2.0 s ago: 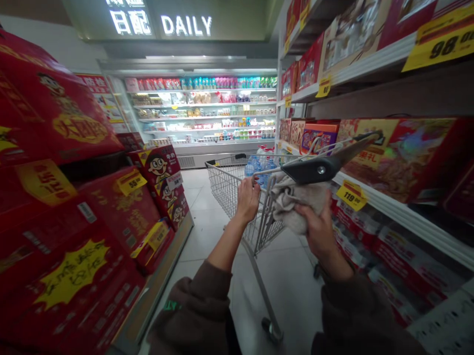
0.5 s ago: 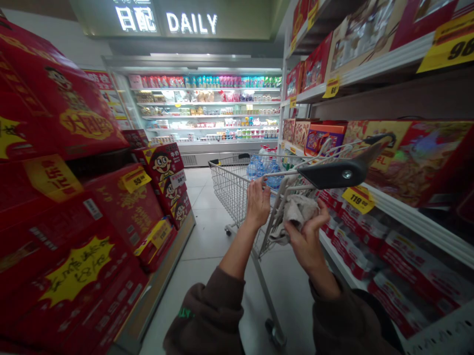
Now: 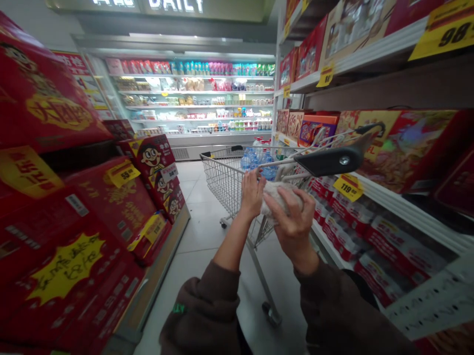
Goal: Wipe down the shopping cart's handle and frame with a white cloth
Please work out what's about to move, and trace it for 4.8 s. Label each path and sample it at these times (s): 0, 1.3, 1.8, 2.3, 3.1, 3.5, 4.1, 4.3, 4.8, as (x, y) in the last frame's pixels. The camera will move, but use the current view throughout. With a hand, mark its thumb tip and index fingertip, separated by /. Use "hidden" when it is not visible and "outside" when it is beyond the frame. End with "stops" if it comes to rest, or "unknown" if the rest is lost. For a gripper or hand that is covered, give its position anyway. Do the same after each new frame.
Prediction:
white cloth: (279, 199) (296, 206) (314, 197) (315, 204) (318, 213) (307, 220) (307, 213) (305, 216) (311, 220)
metal wire shopping cart: (256, 193) (256, 192) (263, 189) (268, 190) (272, 187) stops
left hand: (262, 178)/(264, 171) (273, 175)/(278, 174) (295, 175)/(297, 170) (296, 176)/(294, 182) (298, 191)/(297, 171) (291, 201)/(286, 186) (290, 200)/(286, 187) (291, 202)/(288, 189) (302, 205)/(298, 190)
right hand: (275, 208)/(263, 196) (297, 215)/(283, 213) (314, 206)/(301, 196) (318, 212)/(312, 199) (310, 220)/(316, 208) (303, 222)/(306, 211) (309, 221)/(303, 209) (306, 219)/(301, 209) (313, 225)/(308, 215)

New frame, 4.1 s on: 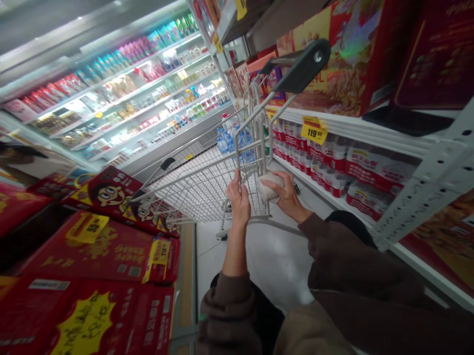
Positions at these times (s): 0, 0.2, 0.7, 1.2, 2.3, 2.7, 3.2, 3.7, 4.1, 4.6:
white cloth: (270, 186) (268, 191) (275, 191) (283, 141) (260, 144) (327, 48) (277, 133) (254, 154) (232, 169) (268, 137)
metal wire shopping cart: (217, 179) (217, 182) (216, 183) (209, 184) (204, 185) (203, 188) (200, 188) (198, 189) (202, 190) (205, 190)
left hand: (243, 186)/(237, 171) (244, 187)/(239, 172) (255, 185)/(248, 170) (241, 164)/(240, 151) (244, 163)/(249, 148) (247, 162)/(253, 145) (237, 167)/(238, 154) (212, 181)/(213, 175) (208, 183)/(209, 182) (217, 186)/(221, 176)
right hand: (275, 193)/(263, 186) (272, 192)/(261, 186) (280, 194)/(271, 188) (290, 153)/(274, 137) (273, 142)/(260, 133) (336, 73)/(323, 37) (287, 140)/(271, 123) (263, 160)/(250, 145) (245, 176)/(231, 161) (266, 143)/(265, 135)

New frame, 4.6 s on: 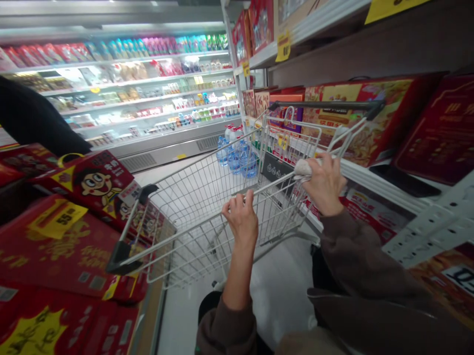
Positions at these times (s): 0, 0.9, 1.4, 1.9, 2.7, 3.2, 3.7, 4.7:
white cloth: (307, 169) (246, 203) (276, 183) (265, 193) (255, 200) (161, 269) (194, 246) (149, 282)
metal wire shopping cart: (233, 203) (236, 203) (232, 203) (238, 205) (231, 213) (223, 218) (217, 224) (213, 227)
left hand: (248, 202)/(251, 193) (218, 220)/(222, 214) (217, 222)/(223, 215) (192, 237)/(190, 234) (151, 267)/(159, 256) (111, 290)/(133, 257) (101, 307)/(122, 262) (73, 328)/(123, 265)
right hand: (305, 174)/(303, 166) (258, 207)/(247, 196) (285, 186)/(274, 174) (271, 196)/(260, 189) (259, 205)/(251, 194) (178, 264)/(162, 256) (204, 251)/(190, 240) (160, 289)/(131, 296)

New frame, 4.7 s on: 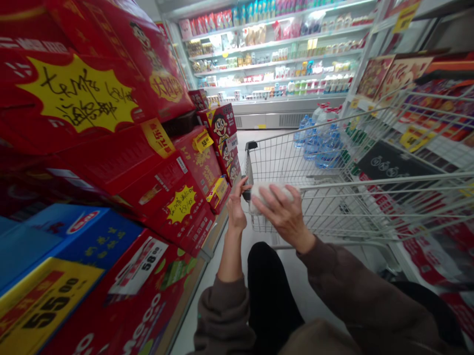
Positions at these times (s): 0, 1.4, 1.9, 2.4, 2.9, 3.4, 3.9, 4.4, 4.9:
white cloth: (264, 197) (292, 195) (318, 192) (334, 197) (359, 201) (375, 202) (403, 195) (433, 185) (448, 187)
metal wire shopping cart: (326, 184) (344, 178) (356, 182) (363, 179) (370, 180) (370, 183) (374, 181) (381, 182) (388, 177)
left hand: (229, 196)/(246, 179) (275, 188)/(286, 184) (304, 185)/(313, 184) (327, 186)/(332, 180) (346, 187)/(347, 178) (362, 183)/(362, 175) (406, 177)/(399, 172) (445, 167)/(423, 171) (470, 161)/(442, 168)
right hand: (267, 207)/(255, 199) (282, 206)/(275, 204) (310, 202)/(303, 200) (334, 203)/(322, 199) (360, 205)/(349, 198) (372, 200)/(361, 196) (404, 200)/(390, 193) (433, 193)/(422, 186) (453, 194)/(440, 185)

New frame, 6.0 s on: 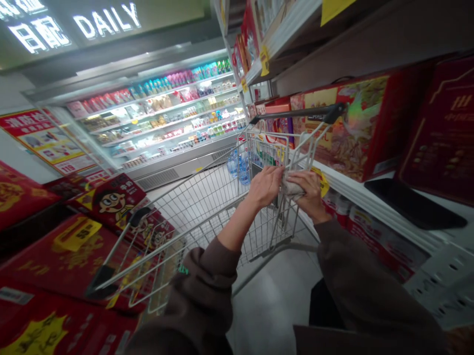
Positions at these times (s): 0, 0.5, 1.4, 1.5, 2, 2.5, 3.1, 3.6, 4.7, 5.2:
white cloth: (293, 184) (292, 203) (291, 186) (297, 185) (271, 196) (272, 195) (249, 214) (259, 206) (238, 223) (235, 235)
metal wire shopping cart: (222, 212) (227, 209) (227, 211) (227, 211) (225, 212) (218, 213) (213, 224) (211, 225) (202, 230) (201, 230)
left hand: (280, 169)/(285, 170) (285, 206)/(287, 187) (281, 213)/(280, 200) (282, 214)/(281, 202) (258, 215)/(258, 197) (237, 230)/(239, 212) (228, 243)/(228, 221) (209, 251)/(212, 232) (174, 276)/(184, 254) (168, 280)/(180, 258)
right hand: (291, 188)/(286, 183) (291, 204)/(287, 199) (296, 186)/(292, 174) (296, 186)/(294, 175) (280, 198)/(272, 186) (276, 202)/(270, 189) (257, 213)/(251, 203) (257, 211)/(257, 200) (236, 226)/(233, 218) (234, 237)/(234, 228)

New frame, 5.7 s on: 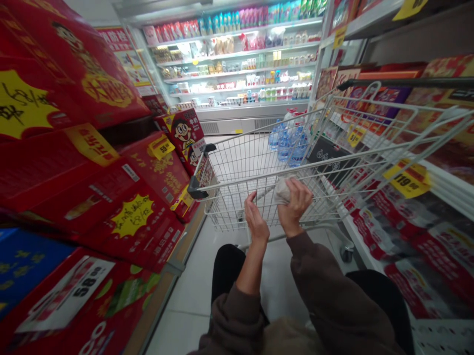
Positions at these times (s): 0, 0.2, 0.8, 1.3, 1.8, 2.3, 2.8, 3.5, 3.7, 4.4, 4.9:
white cloth: (284, 191) (293, 188) (283, 196) (256, 198) (254, 201) (247, 200) (228, 208) (203, 210) (205, 204) (204, 211) (216, 212)
metal wire shopping cart: (285, 174) (283, 173) (281, 176) (273, 177) (269, 178) (266, 178) (263, 178) (263, 176) (264, 176) (249, 183) (248, 184)
left hand: (249, 204)/(255, 193) (245, 204)/(253, 194) (238, 207)/(248, 197) (218, 213)/(225, 201) (210, 216)/(220, 204) (197, 223)/(203, 209) (194, 223)/(200, 209) (183, 227)/(193, 212) (176, 231)/(188, 213) (172, 220)/(189, 194) (186, 208)/(206, 187)
right hand: (289, 193)/(288, 181) (294, 190)/(293, 181) (283, 198)/(284, 190) (264, 198)/(262, 190) (257, 202)/(253, 194) (250, 204)/(249, 193) (235, 209)/(228, 201) (191, 223)/(188, 215) (181, 225)/(182, 216) (205, 219)/(196, 216) (210, 218)/(203, 215)

